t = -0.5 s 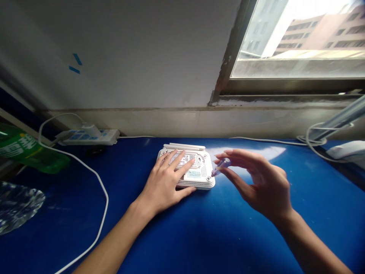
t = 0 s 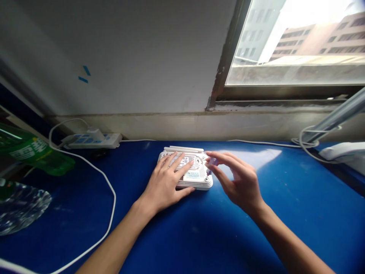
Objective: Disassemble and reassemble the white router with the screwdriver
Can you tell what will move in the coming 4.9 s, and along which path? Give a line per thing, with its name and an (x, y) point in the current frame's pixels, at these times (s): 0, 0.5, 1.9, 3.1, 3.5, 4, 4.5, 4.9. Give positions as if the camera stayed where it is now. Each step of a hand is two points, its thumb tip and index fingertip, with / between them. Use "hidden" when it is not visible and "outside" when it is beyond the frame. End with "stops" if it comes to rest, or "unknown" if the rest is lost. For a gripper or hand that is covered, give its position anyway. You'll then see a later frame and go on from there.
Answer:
right hand: (210, 166)/(206, 154) (208, 162)/(205, 154) (210, 167)/(206, 157) (213, 168)/(204, 156) (217, 167)/(208, 152) (214, 166)/(204, 153) (208, 170)/(204, 161) (209, 172)/(204, 163)

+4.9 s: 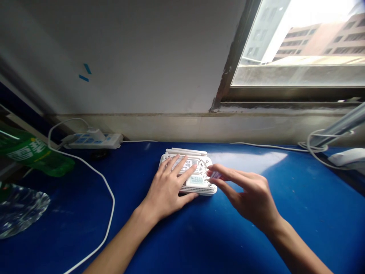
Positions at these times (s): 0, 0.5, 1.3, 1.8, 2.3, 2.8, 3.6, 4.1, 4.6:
small screwdriver with translucent purple handle: (214, 175) (215, 176) (220, 178) (238, 167) (218, 148) (211, 148) (214, 152) (211, 152) (211, 149)
right hand: (214, 177)/(210, 169) (216, 180)/(208, 166) (220, 178)/(216, 167) (224, 173)/(238, 152) (212, 154)/(214, 139) (209, 148)/(204, 141) (211, 146)/(208, 141) (210, 145)/(205, 139) (214, 145)/(205, 135)

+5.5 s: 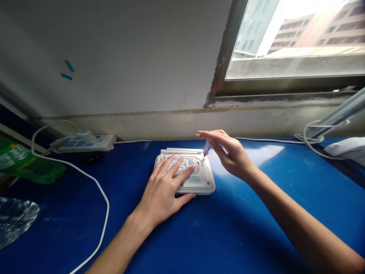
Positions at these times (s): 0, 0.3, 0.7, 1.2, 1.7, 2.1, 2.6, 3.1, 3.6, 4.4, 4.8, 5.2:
small screwdriver with translucent purple handle: (206, 148) (209, 150) (209, 150) (207, 151) (207, 149) (207, 149) (209, 149) (208, 151) (204, 154) (206, 152) (205, 155) (199, 155)
right hand: (210, 142)/(199, 134) (207, 145)/(202, 140) (204, 146)/(201, 141) (206, 145)/(201, 142) (203, 146)/(199, 140) (206, 144)/(200, 138) (207, 148)/(201, 139) (203, 153)/(204, 153) (204, 157)/(207, 153) (209, 154)/(208, 158) (213, 157)/(208, 161) (209, 157)/(200, 161)

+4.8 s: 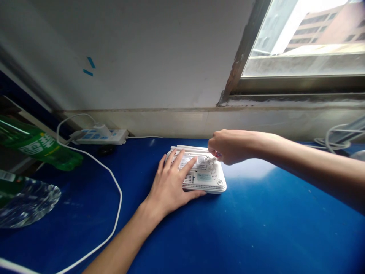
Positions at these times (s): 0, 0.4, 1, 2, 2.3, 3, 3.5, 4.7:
small screwdriver with translucent purple handle: (216, 154) (210, 153) (213, 153) (219, 155) (222, 150) (217, 146) (222, 148) (217, 146)
right hand: (224, 156)/(220, 160) (220, 156)/(211, 160) (225, 155)/(214, 161) (219, 154)/(219, 160) (218, 153)/(220, 159) (211, 152)/(207, 144) (222, 150)/(219, 133) (220, 143)/(210, 132)

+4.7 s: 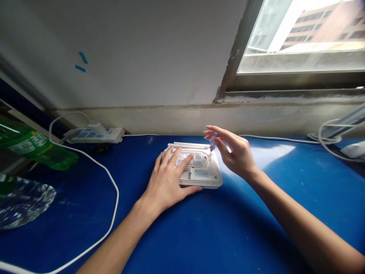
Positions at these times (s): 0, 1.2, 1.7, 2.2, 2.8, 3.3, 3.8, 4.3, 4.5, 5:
right hand: (215, 139)/(206, 128) (211, 141)/(205, 126) (208, 146)/(207, 131) (210, 143)/(206, 129) (208, 143)/(206, 134) (209, 146)/(206, 137) (210, 148)/(205, 136) (207, 150)/(207, 135) (205, 149)/(210, 131) (211, 148)/(214, 127)

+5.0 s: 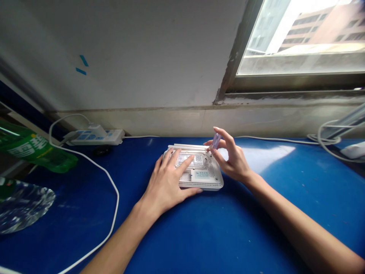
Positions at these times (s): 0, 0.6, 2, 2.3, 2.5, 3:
small screwdriver with translucent purple handle: (215, 142) (212, 143) hidden hidden (212, 153) (211, 152)

